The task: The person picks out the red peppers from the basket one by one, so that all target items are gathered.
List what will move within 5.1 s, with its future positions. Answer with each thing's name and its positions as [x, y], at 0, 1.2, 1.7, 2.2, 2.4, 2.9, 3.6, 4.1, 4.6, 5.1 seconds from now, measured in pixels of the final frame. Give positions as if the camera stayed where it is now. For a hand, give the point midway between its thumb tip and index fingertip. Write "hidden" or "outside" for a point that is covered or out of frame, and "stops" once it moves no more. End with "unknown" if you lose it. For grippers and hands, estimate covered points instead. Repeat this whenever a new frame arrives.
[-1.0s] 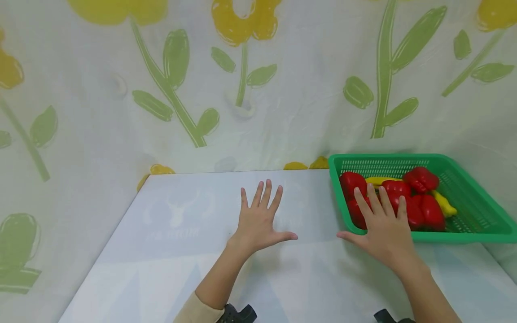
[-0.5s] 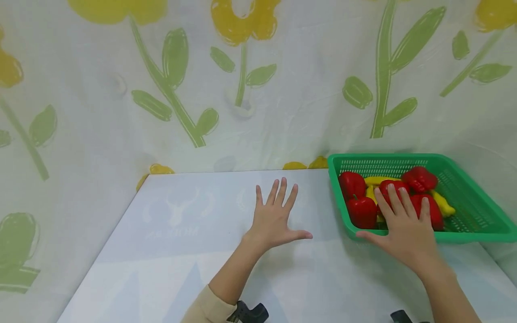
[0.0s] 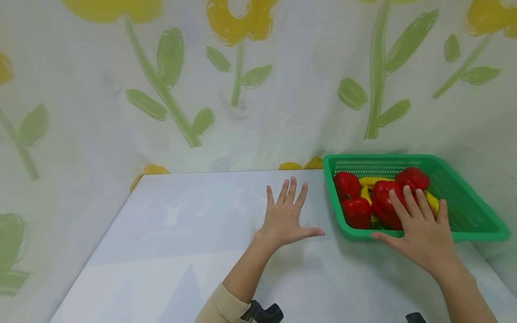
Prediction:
green plastic basket: [413, 198] [413, 198] [413, 198] [410, 197] [410, 197] [407, 198] [397, 199] [389, 200] [379, 200] [369, 200]
right hand: [384, 214] [454, 210] [473, 213] [480, 213] [481, 214] [479, 218] [465, 220] [455, 222] [442, 218] [432, 218]

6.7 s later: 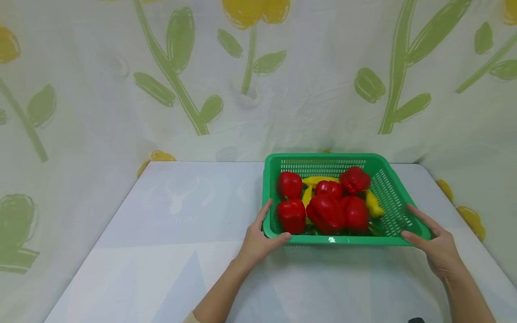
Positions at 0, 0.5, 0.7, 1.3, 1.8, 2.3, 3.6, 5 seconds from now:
red bell pepper: [326, 214] [326, 214] [326, 214] [326, 214] [326, 214] [326, 214] [331, 214] [308, 189]
left hand: [279, 216] [278, 216] [278, 216] [275, 208] [287, 197] [309, 198] [335, 208] [310, 184]

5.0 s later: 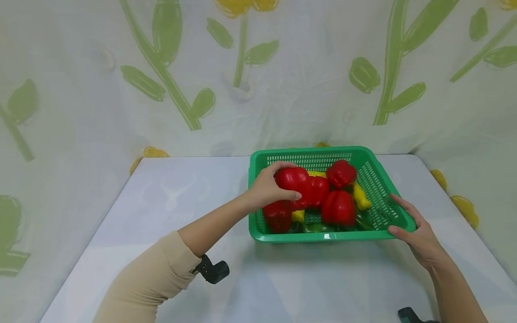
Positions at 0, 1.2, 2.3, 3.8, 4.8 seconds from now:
red bell pepper: [294, 187] [231, 175] [234, 186] [237, 179] [237, 179]
left hand: [296, 182] [227, 171] [230, 180] [230, 159] [274, 147]

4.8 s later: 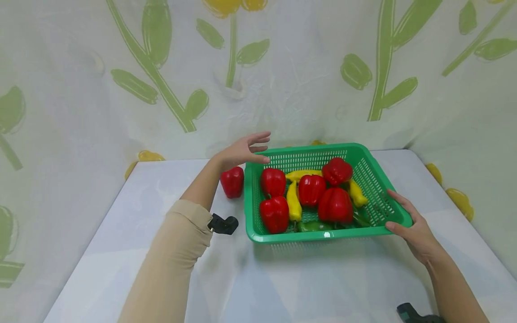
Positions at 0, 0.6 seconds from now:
left hand: [269, 147] [306, 139]

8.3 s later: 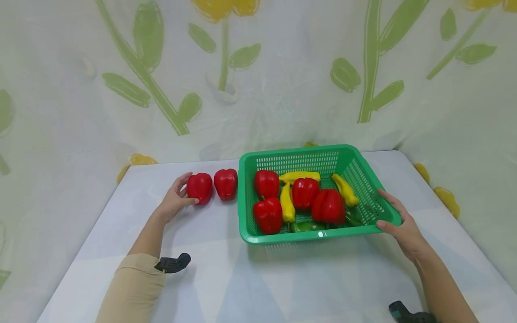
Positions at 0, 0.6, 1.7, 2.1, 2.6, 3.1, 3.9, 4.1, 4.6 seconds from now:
left hand: [193, 186] [191, 182] [218, 165] [233, 166] [259, 177] [280, 192] [277, 208] [279, 213] [282, 215]

